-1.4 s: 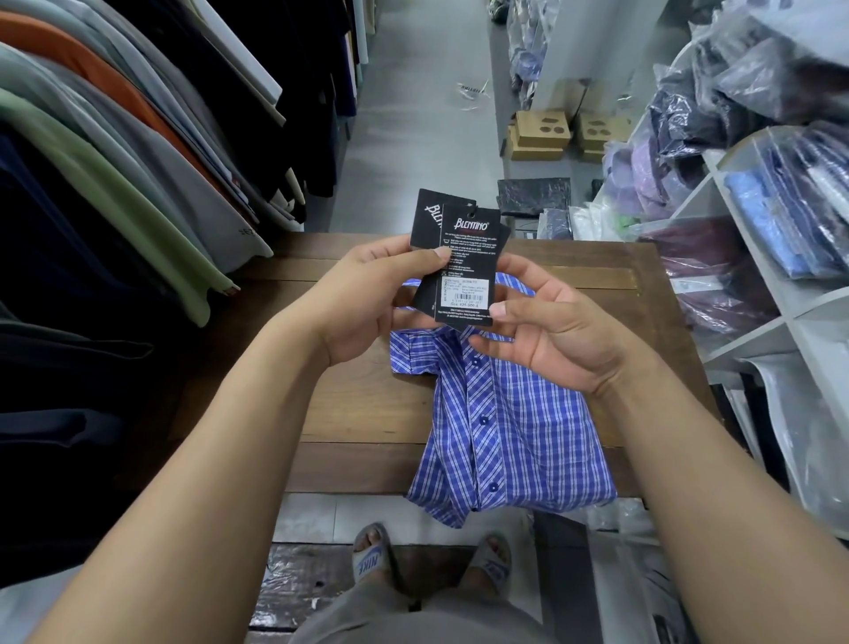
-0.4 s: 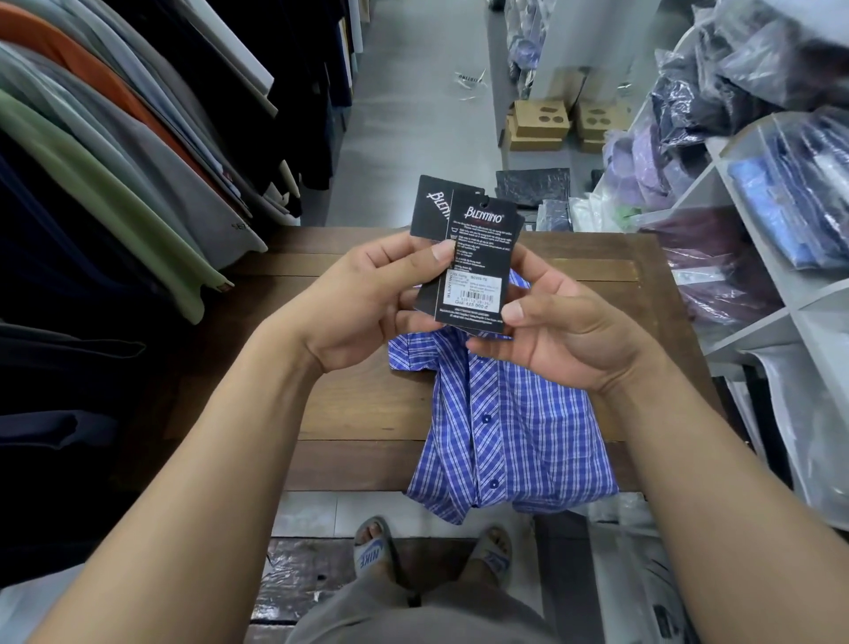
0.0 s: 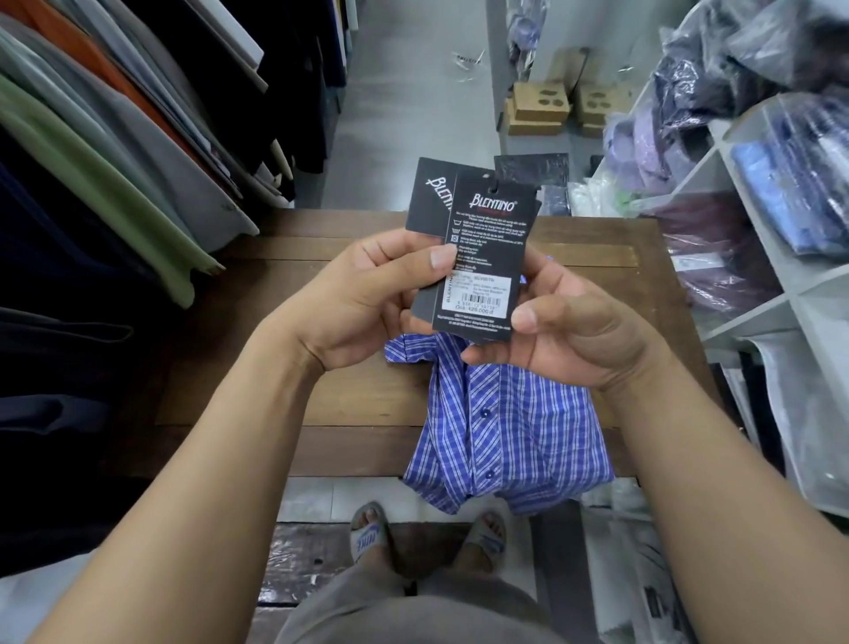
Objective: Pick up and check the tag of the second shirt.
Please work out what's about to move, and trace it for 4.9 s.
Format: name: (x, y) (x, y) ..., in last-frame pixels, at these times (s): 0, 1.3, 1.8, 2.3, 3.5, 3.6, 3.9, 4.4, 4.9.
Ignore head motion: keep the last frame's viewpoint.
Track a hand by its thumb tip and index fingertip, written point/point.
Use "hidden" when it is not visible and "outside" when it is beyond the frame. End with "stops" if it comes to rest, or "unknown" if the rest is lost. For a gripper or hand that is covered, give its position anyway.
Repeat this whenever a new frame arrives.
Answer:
blue plaid shirt: (507, 418) (507, 418) (507, 418) (507, 418) (507, 418) (507, 418) (507, 418) (507, 418) (503, 369)
black hang tags: (475, 250) (475, 235) (472, 232) (455, 232) (458, 226) (460, 230) (465, 230) (431, 268) (392, 317)
left hand: (458, 255)/(475, 255) (455, 233)/(473, 238) (444, 240)/(466, 236) (440, 238)/(465, 246) (439, 239)/(468, 246) (439, 245)/(468, 250) (441, 243)/(469, 248) (430, 225)/(414, 200) (388, 285)/(389, 261)
right hand: (500, 326)/(455, 246) (508, 298)/(462, 236) (503, 289)/(459, 225) (486, 282)/(474, 236) (496, 276)/(477, 244) (496, 282)/(471, 247) (482, 287)/(468, 249) (454, 313)/(451, 286) (506, 274)/(525, 256)

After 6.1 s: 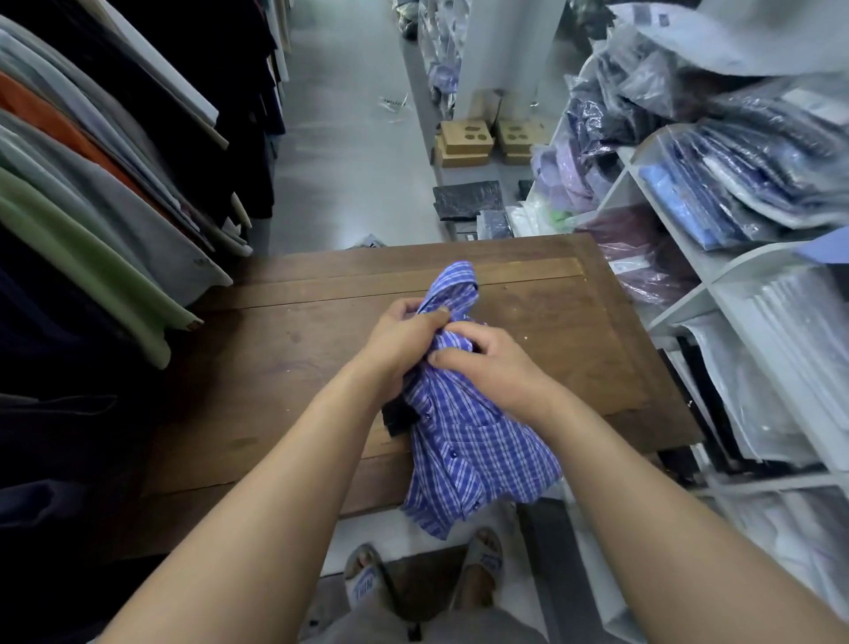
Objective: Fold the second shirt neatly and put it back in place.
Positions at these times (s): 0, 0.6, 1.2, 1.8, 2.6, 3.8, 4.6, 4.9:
blue plaid shirt: (471, 418) (495, 386) (574, 440) (609, 471) (528, 583) outside (498, 432) (485, 384)
black hang tags: (397, 416) (409, 433) (424, 455) hidden hidden hidden hidden hidden
left hand: (449, 313)/(439, 312) (453, 284)/(482, 308) (481, 367)/(453, 347) (458, 378)/(493, 346) (319, 511)/(344, 468) (231, 522)/(248, 483) (282, 293)/(300, 270) (362, 321)/(303, 280)
right hand: (426, 359)/(417, 343) (496, 363)/(500, 341) (622, 347)/(609, 337) (582, 414)/(655, 335) (633, 447)/(635, 445) (661, 534)/(633, 531) (630, 310)/(620, 289) (530, 302)/(563, 265)

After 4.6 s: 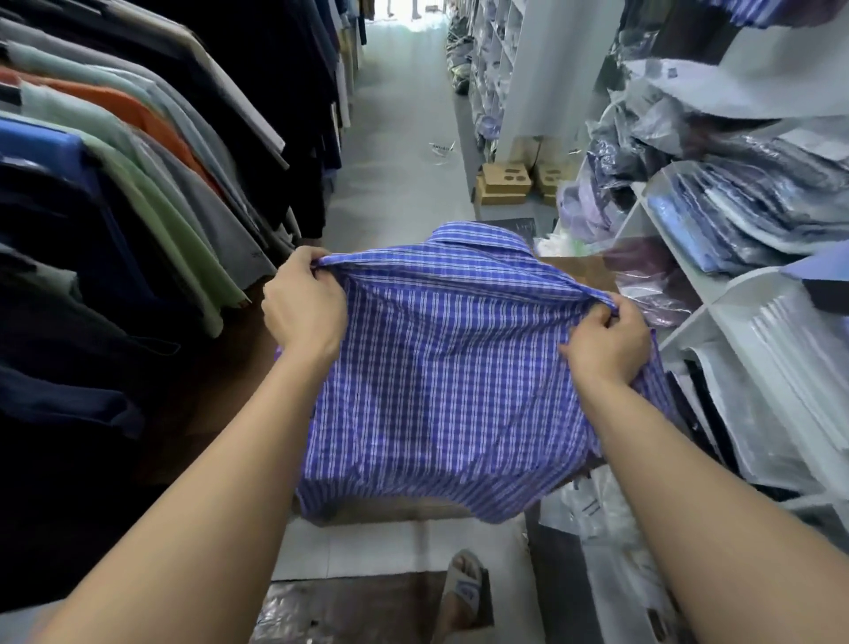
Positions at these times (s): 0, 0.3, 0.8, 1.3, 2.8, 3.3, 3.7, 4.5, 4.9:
left hand: (310, 265)/(326, 251) (376, 307)/(332, 270) (406, 356)/(379, 331) (420, 357)/(423, 343) (417, 408)/(403, 397) (402, 416)/(404, 410) (432, 433)/(420, 392) (408, 349)/(384, 324) (362, 340)/(316, 333)
right hand: (605, 306)/(597, 289) (525, 304)/(560, 275) (496, 360)/(512, 341) (494, 357)/(494, 349) (500, 402)/(488, 402) (499, 420)/(489, 410) (466, 455)/(484, 408) (524, 362)/(537, 347) (532, 338)/(556, 325)

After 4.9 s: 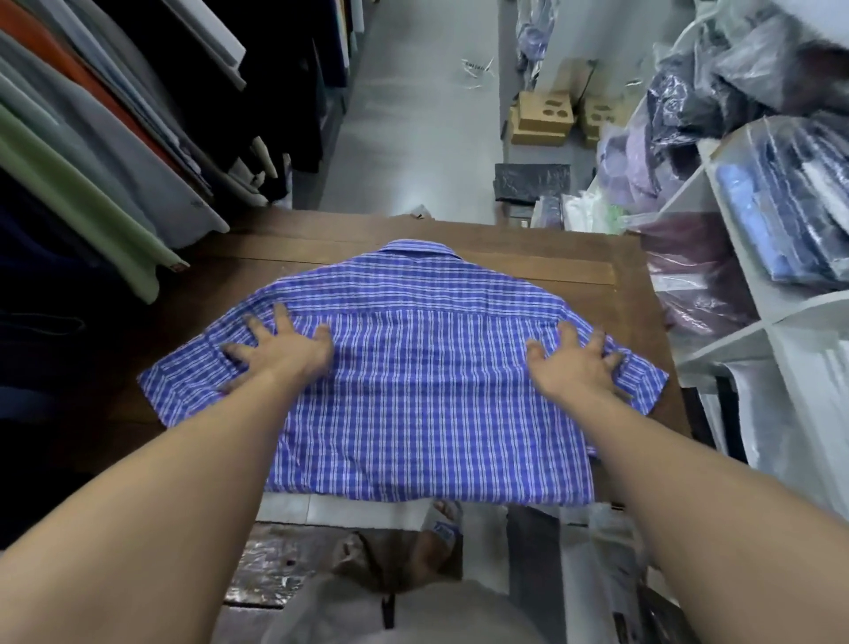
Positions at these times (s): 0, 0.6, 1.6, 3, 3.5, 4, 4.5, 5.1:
blue plaid shirt: (424, 374) (396, 359) (393, 363) (425, 369) (409, 364) (394, 369) (396, 370) (383, 358)
left hand: (325, 322)/(274, 306) (529, 366)/(523, 319) (551, 371)/(537, 321) (386, 287)/(363, 256) (361, 361)/(339, 357) (268, 408)/(254, 376) (218, 419)/(188, 420) (211, 328)/(207, 319)
right hand: (531, 339)/(565, 323) (560, 354)/(602, 336) (591, 380)/(615, 355) (443, 304)/(474, 268) (440, 349)/(461, 323) (425, 376)/(458, 336) (274, 386)/(293, 360) (278, 283)/(290, 297)

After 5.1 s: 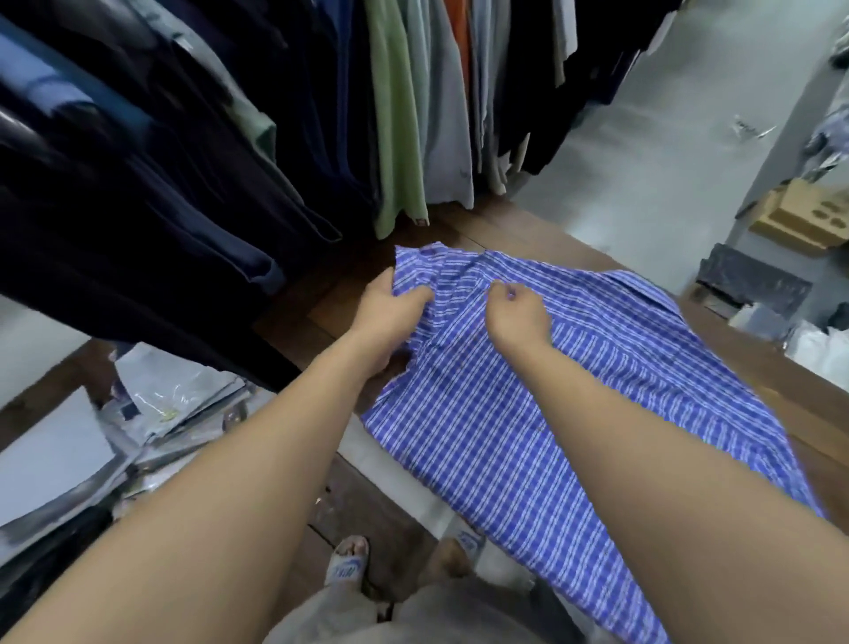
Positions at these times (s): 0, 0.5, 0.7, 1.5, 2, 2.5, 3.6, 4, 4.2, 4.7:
blue plaid shirt: (557, 405) (561, 416) (567, 421) (586, 461) (593, 467) (591, 471) (600, 462) (608, 459) (609, 455) (589, 457)
left hand: (428, 292)/(428, 283) (514, 377)/(501, 366) (536, 393)/(533, 387) (412, 428)/(403, 396) (399, 449)/(414, 419) (388, 468)/(402, 449) (452, 476)/(457, 465) (450, 451)/(444, 418) (461, 453)/(455, 421) (440, 395)/(438, 412)
right hand: (496, 279)/(493, 295) (501, 258)/(506, 273) (536, 293)/(513, 272) (533, 376)/(559, 325) (587, 365)/(585, 332) (581, 357)/(596, 339) (563, 383)/(564, 344) (578, 367)/(577, 358) (544, 335)/(554, 314) (528, 287)/(542, 268)

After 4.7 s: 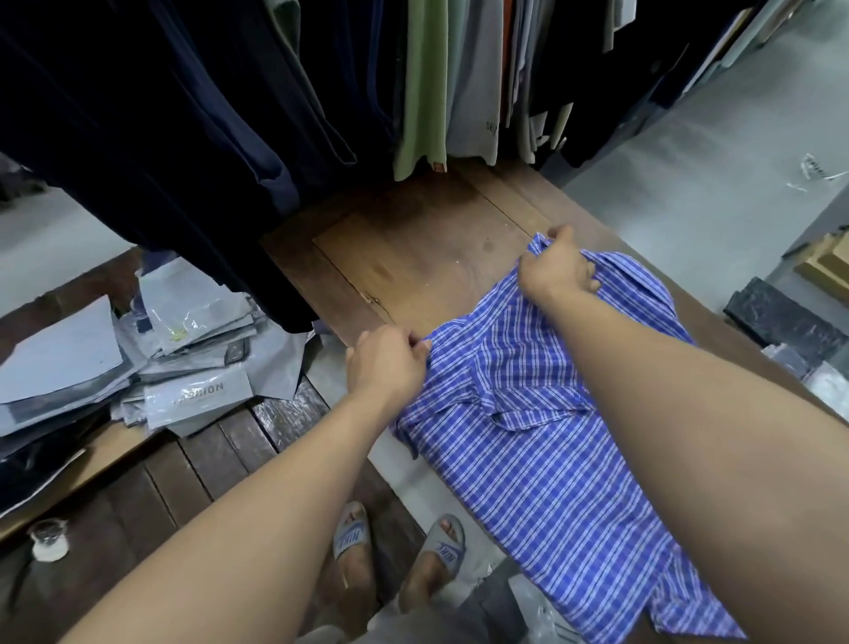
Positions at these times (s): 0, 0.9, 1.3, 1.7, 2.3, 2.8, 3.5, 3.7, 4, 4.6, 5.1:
blue plaid shirt: (557, 425) (561, 417) (559, 418) (552, 424) (556, 426) (559, 426) (551, 432) (571, 418) (574, 419) (575, 423) (562, 416)
left hand: (422, 335)/(417, 351) (359, 386)/(367, 387) (395, 395)/(388, 383) (349, 380)/(359, 385) (340, 376)/(350, 380) (386, 421)/(403, 424) (332, 350)/(333, 355) (400, 341)/(397, 325) (445, 349)/(441, 347) (523, 309)/(524, 275) (560, 287)/(547, 254)
right hand: (533, 250)/(551, 236) (446, 322)/(456, 316) (411, 391)/(433, 335) (461, 373)/(460, 371) (447, 386)/(427, 383) (419, 376)/(428, 354) (445, 369)/(453, 357) (468, 384)/(454, 363) (478, 380)/(491, 345) (523, 357)/(535, 323) (522, 366)/(539, 344)

